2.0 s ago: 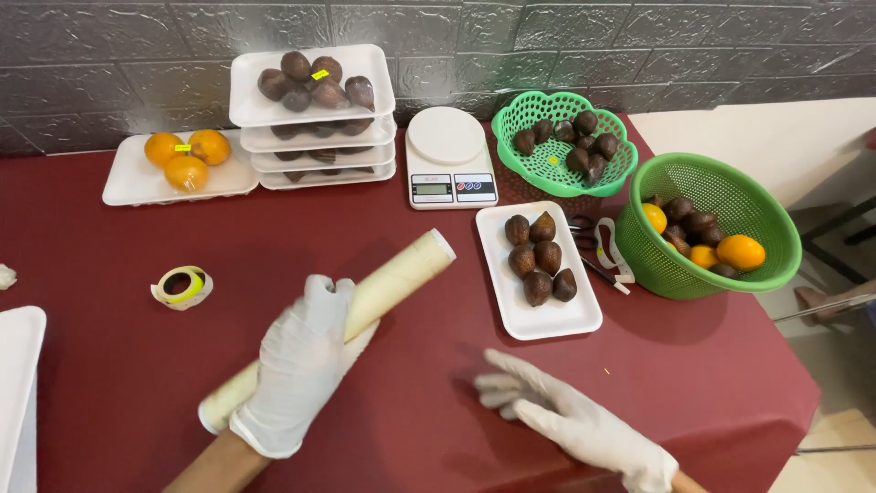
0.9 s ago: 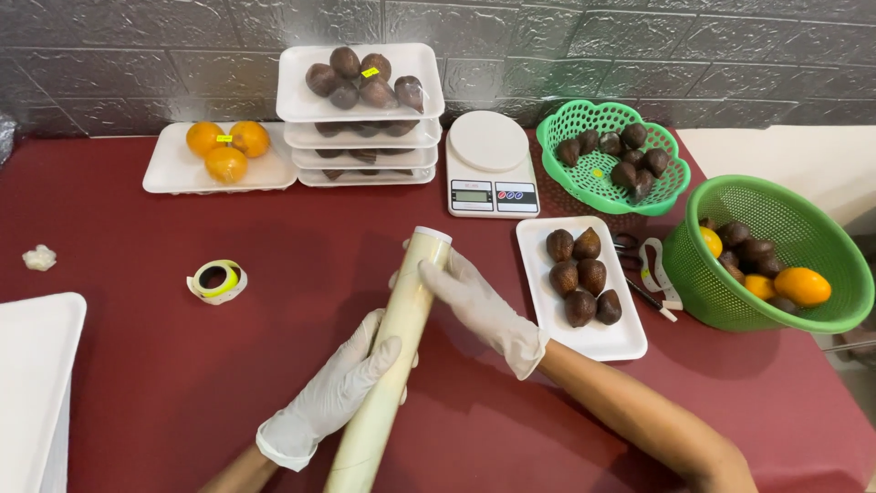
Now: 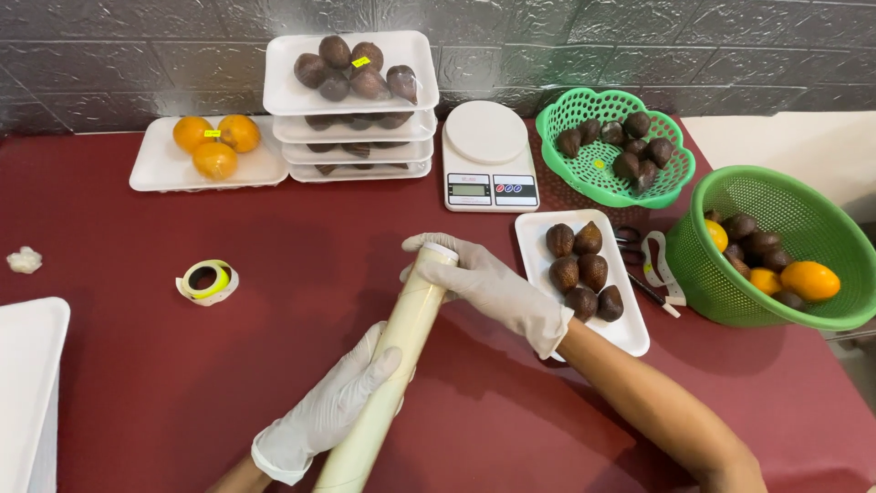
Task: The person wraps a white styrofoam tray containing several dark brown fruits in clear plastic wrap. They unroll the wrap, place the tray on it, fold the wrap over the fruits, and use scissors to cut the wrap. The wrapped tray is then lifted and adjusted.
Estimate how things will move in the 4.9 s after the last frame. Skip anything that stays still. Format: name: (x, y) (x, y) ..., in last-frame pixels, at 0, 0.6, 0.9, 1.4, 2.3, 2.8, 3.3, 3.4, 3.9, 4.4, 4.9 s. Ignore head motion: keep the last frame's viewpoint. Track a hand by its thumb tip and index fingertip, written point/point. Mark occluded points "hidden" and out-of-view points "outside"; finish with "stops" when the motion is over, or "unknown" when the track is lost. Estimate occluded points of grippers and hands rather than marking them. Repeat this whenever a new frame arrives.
roll of clear plastic wrap: (389, 373) (383, 368) (391, 375) (390, 368) (400, 368) (320, 313) (390, 325) (410, 296) (411, 242) stops
left hand: (401, 351)/(405, 363) (389, 345)/(407, 354) (397, 354)/(412, 365) (389, 348)/(411, 356) (398, 354)/(421, 359) (353, 325)/(326, 280) (387, 352)/(383, 304) (384, 339)/(381, 287) (402, 356)/(423, 300) (400, 362)/(430, 314) (402, 364)/(431, 328)
right hand: (421, 268)/(403, 252) (433, 263)/(400, 240) (422, 269)/(417, 265) (417, 278)/(404, 244) (403, 300)/(409, 240) (428, 267)/(434, 295) (400, 288)/(395, 289) (415, 270)/(415, 266) (393, 323)/(409, 203) (411, 325)/(410, 201) (423, 297)/(394, 221)

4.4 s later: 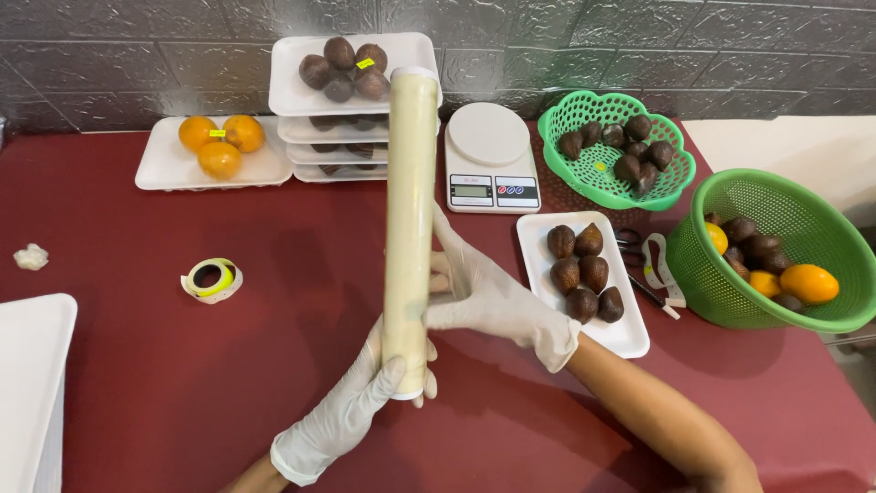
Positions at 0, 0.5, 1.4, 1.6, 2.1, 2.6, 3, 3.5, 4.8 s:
roll of clear plastic wrap: (409, 238) (415, 239) (435, 256) (432, 251) (442, 262) (457, 268) (455, 268) (454, 265) (462, 275)
left hand: (402, 359)/(432, 312) (404, 360)/(433, 325) (412, 367)/(431, 312) (409, 367)/(430, 310) (415, 372)/(433, 313) (413, 376)/(440, 333) (409, 381)/(436, 361) (411, 377)/(436, 352) (403, 379)/(437, 340)
right hand: (413, 321)/(413, 199) (425, 294)/(397, 219) (414, 304)/(421, 232) (433, 287)/(416, 235) (433, 282)/(440, 223) (457, 244)/(457, 201) (484, 240)/(451, 194) (461, 264)/(452, 196) (512, 203)/(512, 127)

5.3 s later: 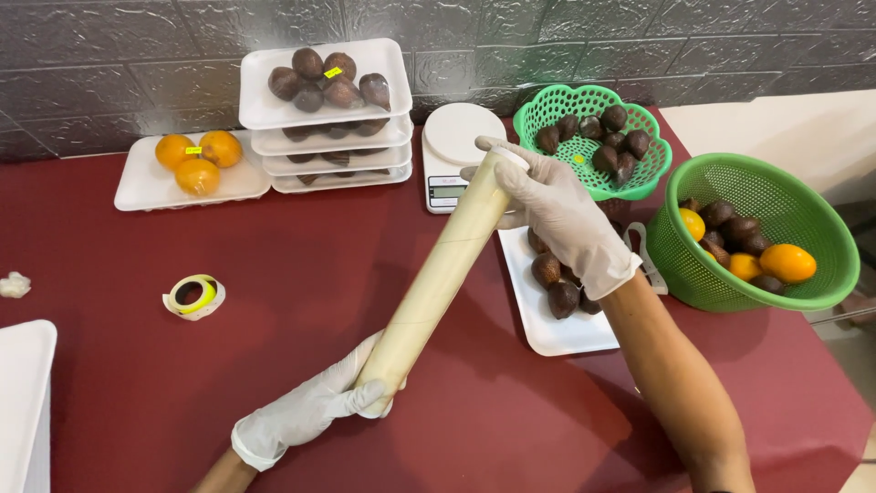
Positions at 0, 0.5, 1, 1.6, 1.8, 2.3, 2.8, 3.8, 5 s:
roll of clear plastic wrap: (438, 283) (442, 284) (438, 280) (436, 277) (430, 273) (429, 269) (423, 267) (395, 277) (389, 287)
left hand: (385, 386)/(410, 334) (379, 387)/(403, 378) (381, 382)/(410, 357) (381, 382)/(402, 377) (382, 375)/(409, 350) (384, 379)/(409, 362) (380, 377)/(407, 361) (376, 344)/(376, 297) (367, 361)/(380, 336)
right hand: (500, 167)/(475, 142) (555, 142)/(482, 146) (531, 153)/(482, 137) (520, 178)/(488, 120) (462, 212)/(464, 133) (447, 226)/(488, 118) (447, 247)/(464, 132) (481, 172)/(469, 169) (477, 185)/(480, 195)

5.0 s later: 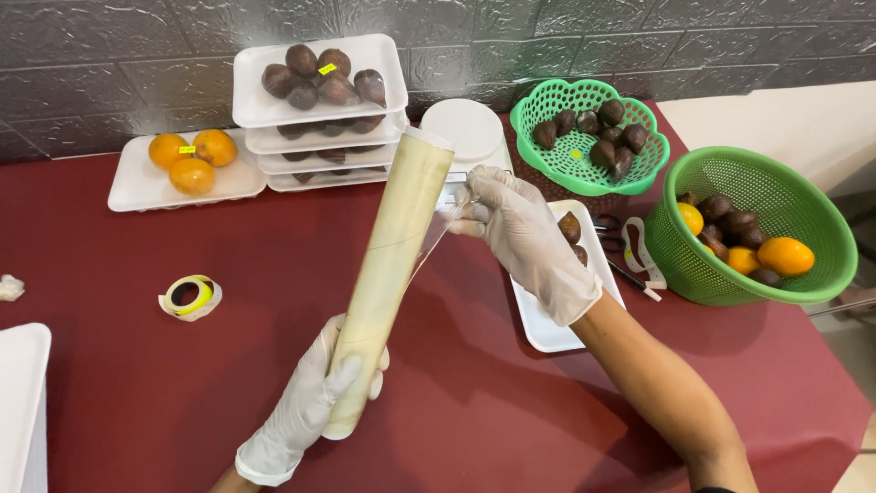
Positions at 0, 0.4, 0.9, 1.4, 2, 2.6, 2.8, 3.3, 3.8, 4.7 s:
roll of clear plastic wrap: (382, 285) (376, 289) (374, 278) (374, 277) (374, 287) (357, 280) (346, 271) (354, 272) (325, 280) (315, 300)
left hand: (361, 360)/(374, 334) (357, 349)/(385, 332) (365, 342)/(376, 323) (367, 343)/(375, 319) (354, 350)/(386, 341) (346, 337)/(377, 320) (347, 335)/(359, 309) (360, 342)/(355, 304) (356, 363)/(360, 320) (303, 344)/(323, 296)
right hand: (470, 181)/(473, 190) (468, 175)/(468, 193) (404, 243)/(392, 251) (410, 239)/(405, 254) (416, 239)/(418, 250) (415, 234)/(397, 249) (382, 279)/(372, 293) (377, 295)/(387, 318) (385, 281)/(391, 299) (400, 269)/(406, 290)

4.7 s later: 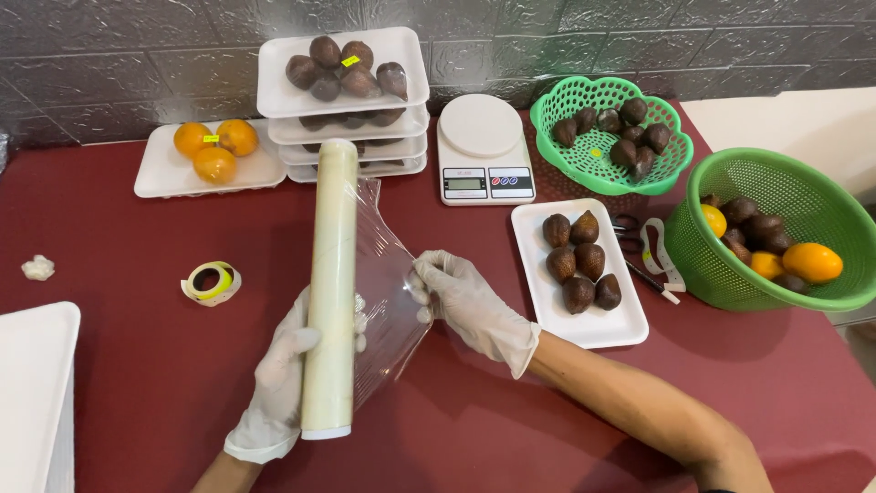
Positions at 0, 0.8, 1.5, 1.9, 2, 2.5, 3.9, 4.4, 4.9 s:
roll of clear plastic wrap: (333, 288) (371, 301) (370, 295) (352, 298) (346, 294) (336, 294) (331, 292) (304, 292) (264, 285)
left hand: (321, 329)/(341, 284) (391, 364)/(371, 280) (386, 349)/(387, 306) (338, 341)/(383, 288) (327, 335)/(378, 283) (349, 337)/(347, 294) (342, 326)/(360, 298) (297, 281)/(333, 283) (247, 285)/(289, 254)
right hand: (417, 261)/(422, 281) (458, 200)/(417, 224) (488, 197)/(485, 212) (491, 195)/(490, 211) (489, 195)/(487, 212) (473, 200)/(464, 219) (422, 271)/(416, 294) (435, 249)/(431, 263) (439, 252)/(440, 260)

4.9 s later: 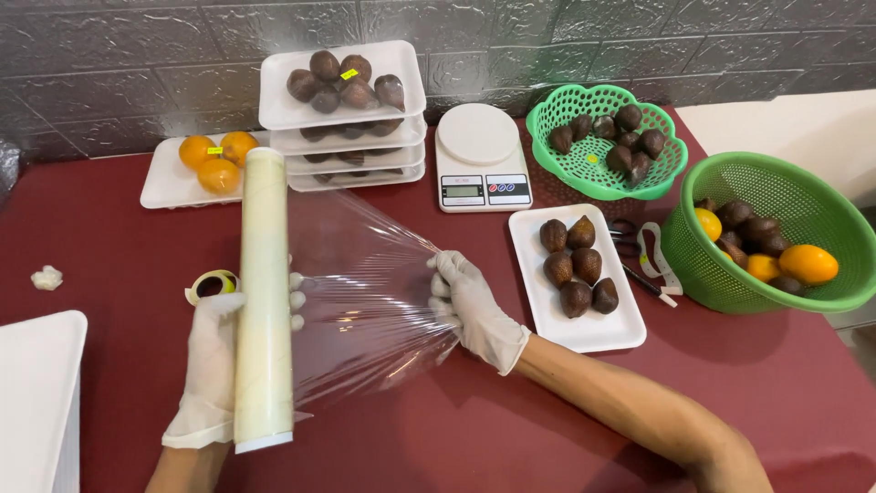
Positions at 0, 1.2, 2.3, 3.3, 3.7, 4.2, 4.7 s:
roll of clear plastic wrap: (264, 296) (173, 297) (499, 235) (332, 353) (325, 357) stops
left hand: (248, 295)/(289, 265) (152, 271)/(217, 245) (479, 202)/(503, 232) (333, 340)/(345, 332) (329, 346)/(317, 328) (309, 352)/(302, 297) (339, 343)/(313, 293)
right hand: (436, 260)/(437, 268) (481, 203)/(477, 182) (703, 109)/(649, 78) (443, 369)/(435, 250) (459, 372)/(446, 251) (462, 367)/(448, 245) (470, 378)/(440, 256)

